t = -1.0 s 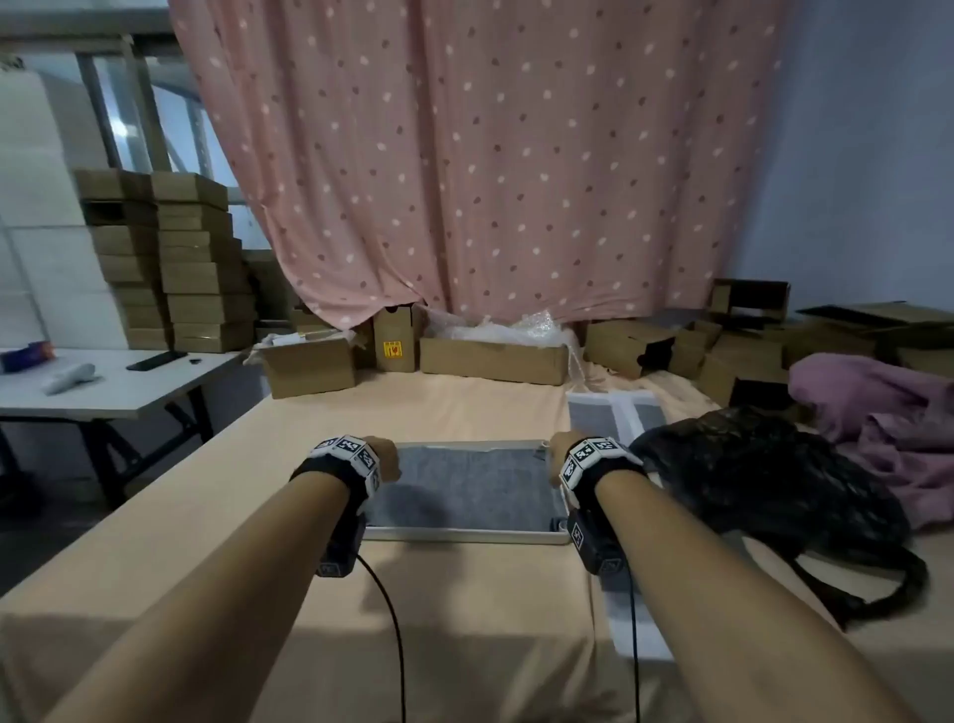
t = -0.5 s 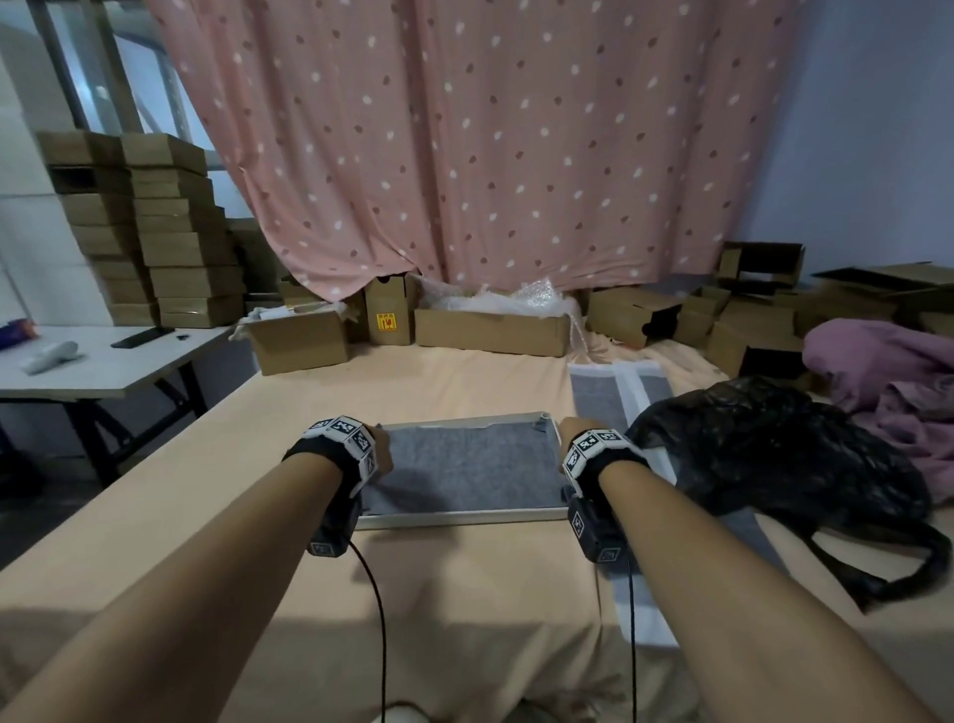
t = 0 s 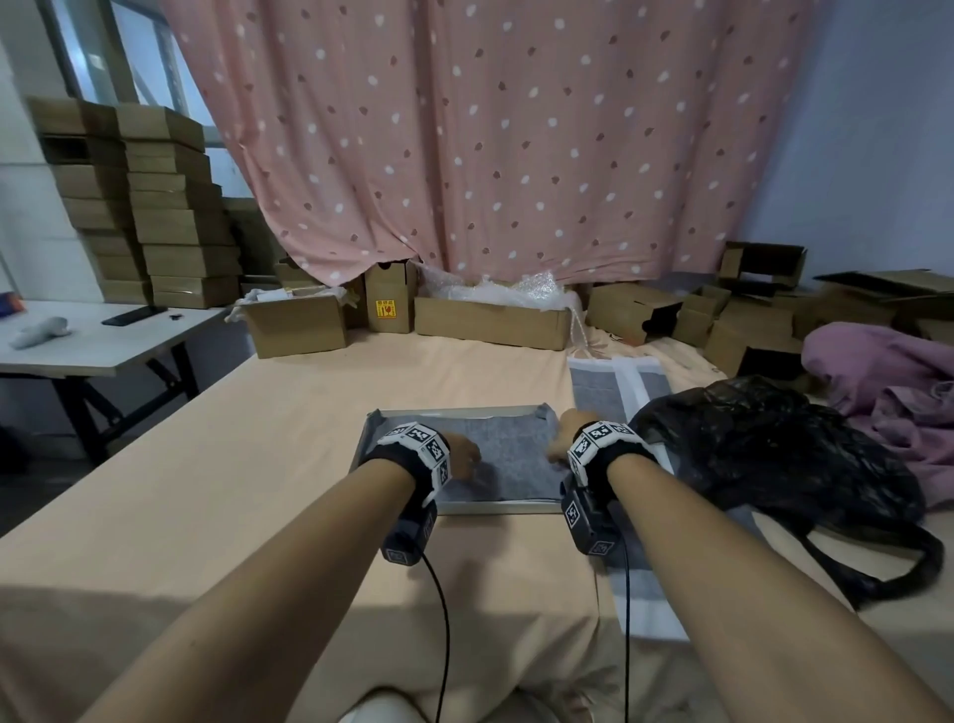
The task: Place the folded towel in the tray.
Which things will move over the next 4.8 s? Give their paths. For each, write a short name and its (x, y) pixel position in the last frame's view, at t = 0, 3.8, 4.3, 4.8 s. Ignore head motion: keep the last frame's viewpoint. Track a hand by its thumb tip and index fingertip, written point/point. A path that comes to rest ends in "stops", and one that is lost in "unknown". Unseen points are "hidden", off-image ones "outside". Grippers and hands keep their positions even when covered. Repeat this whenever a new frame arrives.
grey and white towel: (484, 455) (408, 459) (445, 458) (435, 458)
right hand: (559, 454)/(567, 449) (414, 441)/(422, 433) unknown

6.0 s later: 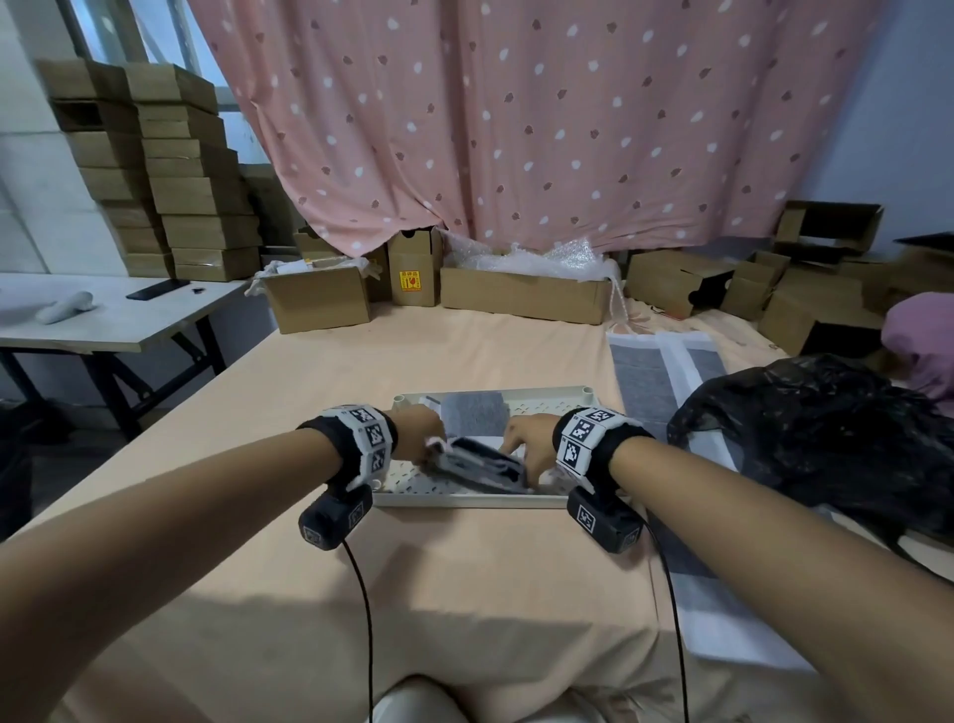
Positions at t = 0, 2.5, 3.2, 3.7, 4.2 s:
left hand: (422, 453)/(420, 458) (454, 459)/(462, 433) (443, 468)/(450, 428) (441, 473)/(436, 434) (464, 478)/(455, 434)
right hand: (531, 489)/(506, 482) (473, 428)/(505, 417) (497, 479)/(500, 446) (473, 491)/(505, 456) (505, 484)/(483, 436)

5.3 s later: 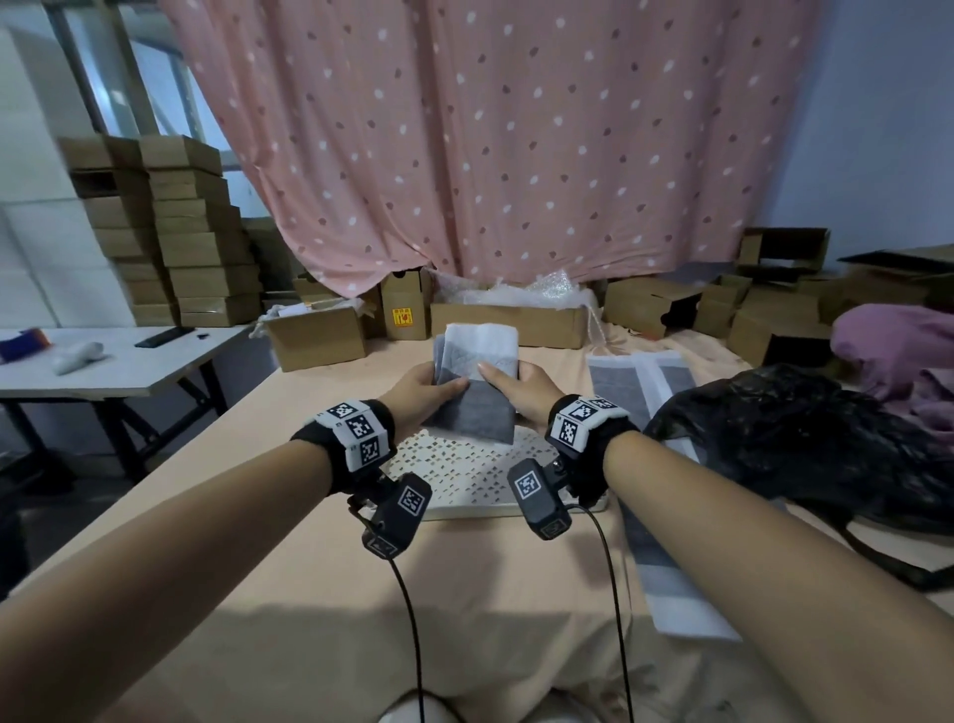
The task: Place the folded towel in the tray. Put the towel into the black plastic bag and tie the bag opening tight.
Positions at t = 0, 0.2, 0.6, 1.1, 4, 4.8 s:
grey and white towel: (477, 382) (477, 384) (489, 391) (533, 381) (713, 436) hidden
black plastic bag: (797, 443) (797, 443) (797, 443) (797, 443) (764, 440) (731, 448)
left hand: (469, 382)/(470, 375) (468, 387)/(470, 388) (478, 356)/(484, 374) (521, 347)/(524, 370) (730, 383)/(723, 428) (625, 494)/(631, 484)
right hand: (475, 366)/(478, 373) (481, 376)/(488, 378) (497, 339)/(496, 379) (529, 359)/(536, 381) (737, 443)/(756, 440) (925, 521)/(914, 533)

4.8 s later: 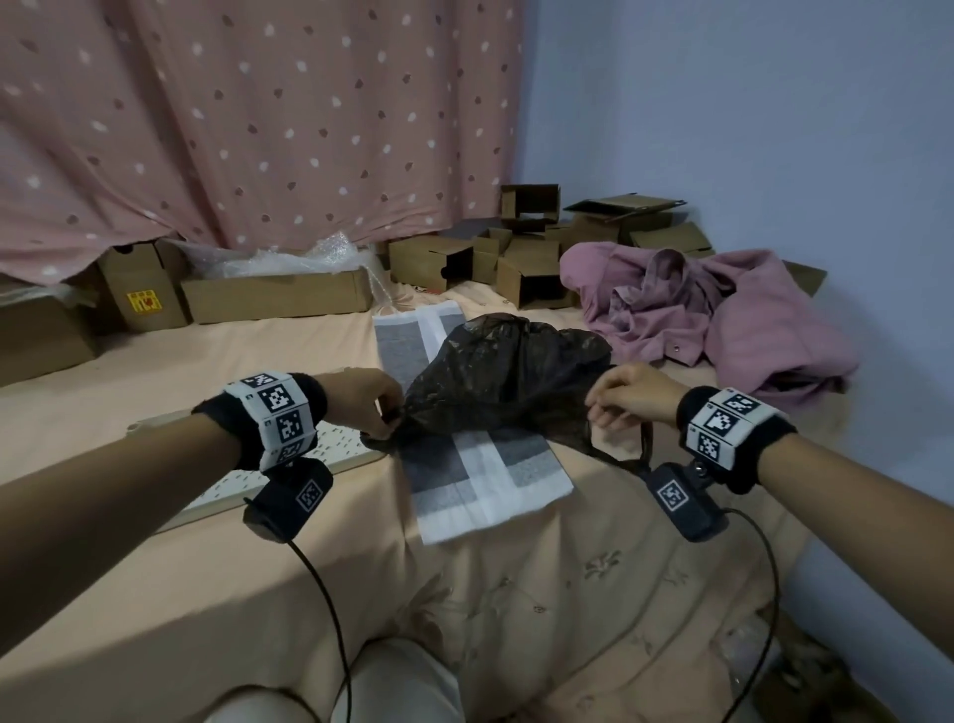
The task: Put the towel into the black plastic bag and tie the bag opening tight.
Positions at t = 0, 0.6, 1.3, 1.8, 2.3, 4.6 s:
left hand: (387, 434)/(391, 424) (388, 401)/(383, 398) (430, 327)/(440, 342) (429, 303)/(423, 318) (495, 356)/(474, 306) (513, 322)/(510, 330)
right hand: (599, 395)/(592, 405) (660, 501)/(629, 403) (572, 392)/(571, 390) (573, 325)/(560, 334) (536, 324)/(526, 324) (490, 345)/(487, 339)

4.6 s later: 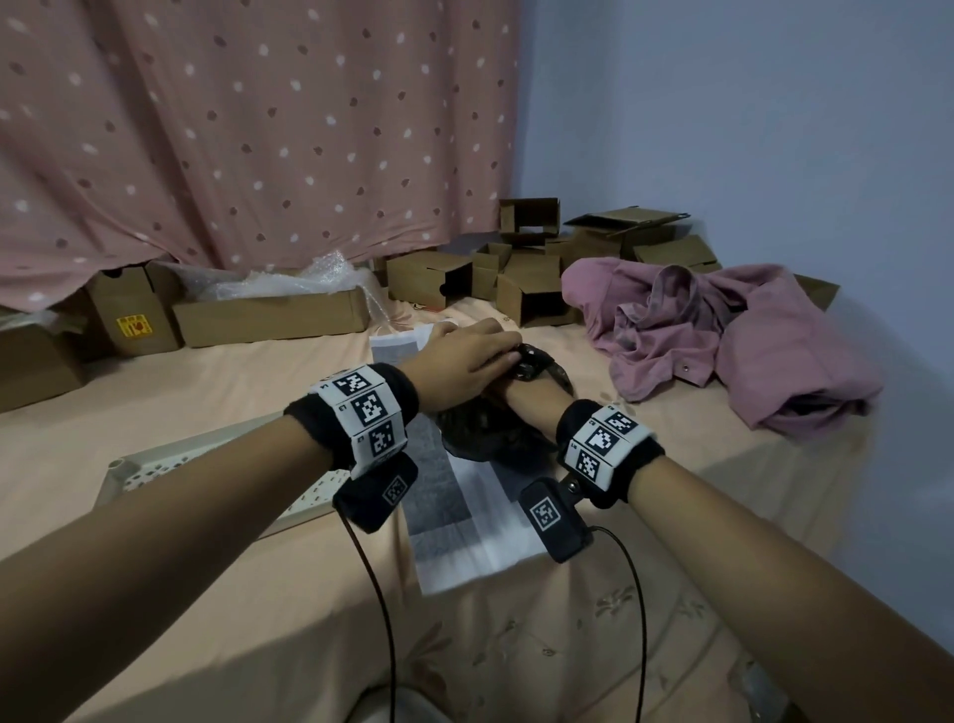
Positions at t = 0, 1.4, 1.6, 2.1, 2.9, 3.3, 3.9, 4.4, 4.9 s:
black plastic bag: (499, 410) (487, 414) (483, 413) (484, 412) (490, 409) (502, 400) (510, 411) (513, 414) (510, 429)
left hand: (516, 352)/(512, 360) (471, 389)/(467, 376) (462, 375)/(457, 362) (468, 367)/(475, 371) (483, 360)/(465, 360) (423, 353)/(396, 375) (424, 386)/(399, 405) (483, 424)/(491, 346) (492, 458)/(512, 378)
right hand: (491, 374)/(488, 366) (496, 351)/(480, 344) (472, 384)/(464, 364) (476, 377)/(474, 350) (503, 341)/(495, 357) (568, 345)/(574, 365) (600, 394)/(600, 407) (515, 422)/(528, 348) (509, 461)/(507, 387)

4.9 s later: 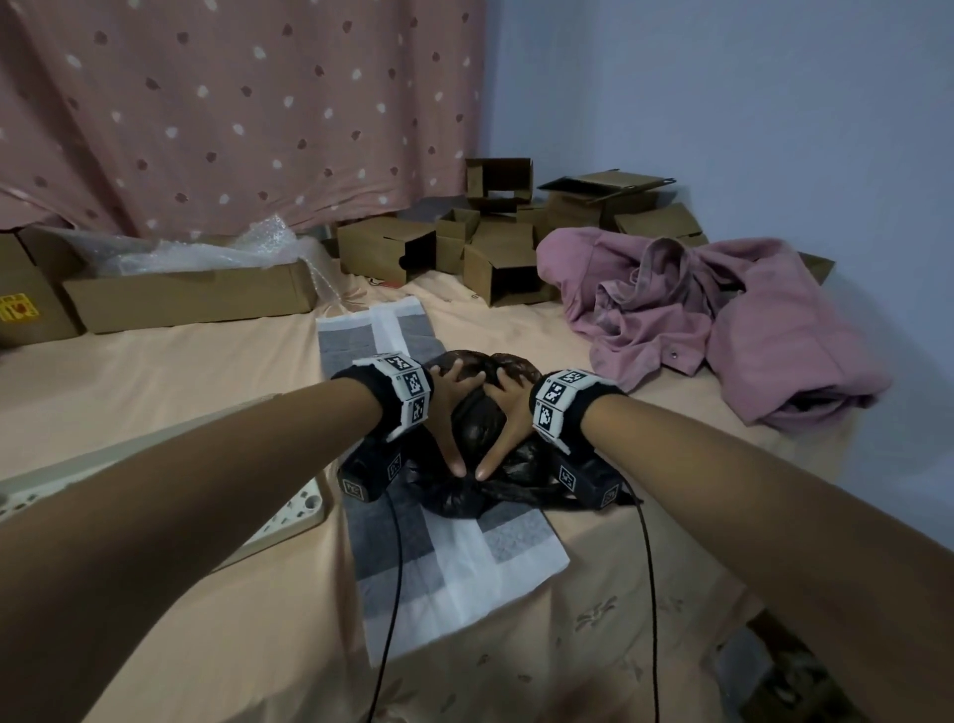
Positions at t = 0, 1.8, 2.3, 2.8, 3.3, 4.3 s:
black plastic bag: (480, 435) (471, 442) (472, 440) (472, 447) (471, 457) (460, 462)
left hand: (460, 473)/(482, 372) (438, 487)/(474, 431) (442, 375)/(451, 338) (447, 478)/(469, 397) (448, 478)/(468, 407) (447, 531)/(449, 425)
right hand: (479, 476)/(476, 381) (483, 473)/(473, 404) (483, 387)/(489, 352) (485, 484)/(473, 398) (486, 470)/(476, 408) (465, 531)/(443, 413)

